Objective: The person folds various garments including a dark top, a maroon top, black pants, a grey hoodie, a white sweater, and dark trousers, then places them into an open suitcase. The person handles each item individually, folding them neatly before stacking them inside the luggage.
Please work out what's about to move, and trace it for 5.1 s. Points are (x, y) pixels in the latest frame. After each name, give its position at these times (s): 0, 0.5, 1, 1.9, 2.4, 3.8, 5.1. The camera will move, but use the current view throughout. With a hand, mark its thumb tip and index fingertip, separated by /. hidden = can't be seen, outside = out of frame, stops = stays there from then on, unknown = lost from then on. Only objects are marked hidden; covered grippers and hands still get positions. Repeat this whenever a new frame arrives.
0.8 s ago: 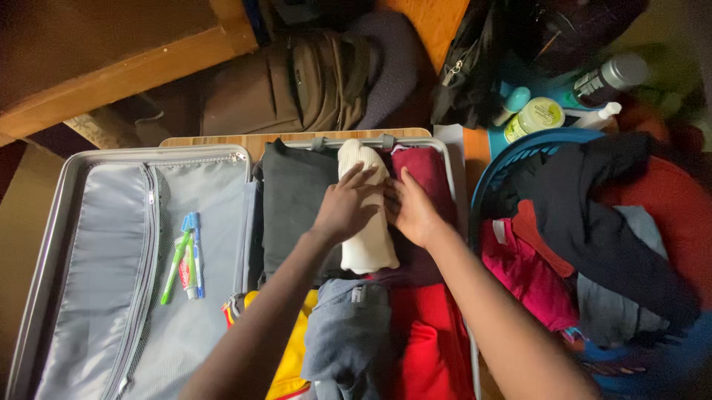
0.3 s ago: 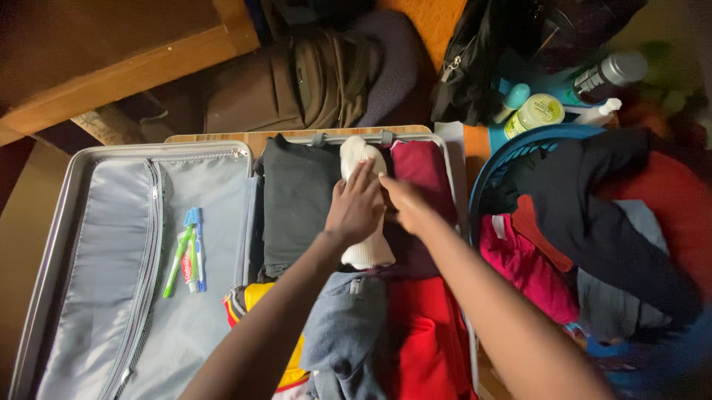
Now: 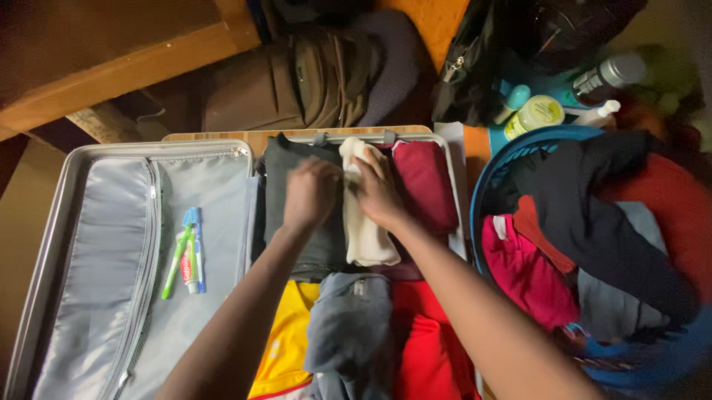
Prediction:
folded white sweater: (367, 204) (370, 204) (372, 206) (366, 202) (381, 222) (384, 265) (384, 265)
black trousers: (590, 213) (590, 213) (590, 213) (590, 213) (590, 213) (703, 196) (365, 232)
left hand: (332, 179)/(338, 174) (325, 180)/(317, 153) (325, 176)/(317, 153) (322, 173)/(314, 151) (410, 194)/(409, 186) (694, 177)/outside (363, 367)/(335, 223)
right hand: (347, 179)/(352, 158) (352, 207)/(358, 165) (359, 171)/(362, 149) (353, 218)/(349, 180) (441, 243)/(437, 234) outside (408, 145)/(386, 124)

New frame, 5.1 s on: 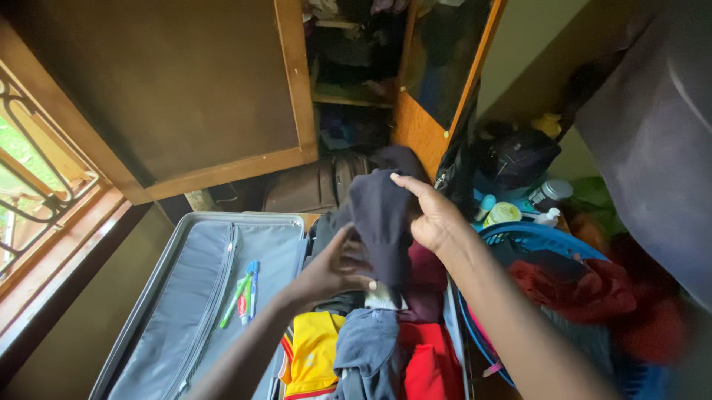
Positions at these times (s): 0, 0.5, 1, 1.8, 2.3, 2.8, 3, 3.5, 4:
black trousers: (376, 228) (365, 239) (364, 228) (367, 189) (346, 51) outside outside outside outside
left hand: (374, 285)/(361, 224) (344, 226)/(353, 213) (363, 242)/(347, 196) (266, 75)/(269, 58) outside unknown
right hand: (395, 179)/(386, 173) (388, 179)/(381, 176) (374, 215)/(363, 212) (472, 123)/(445, 77) outside unknown

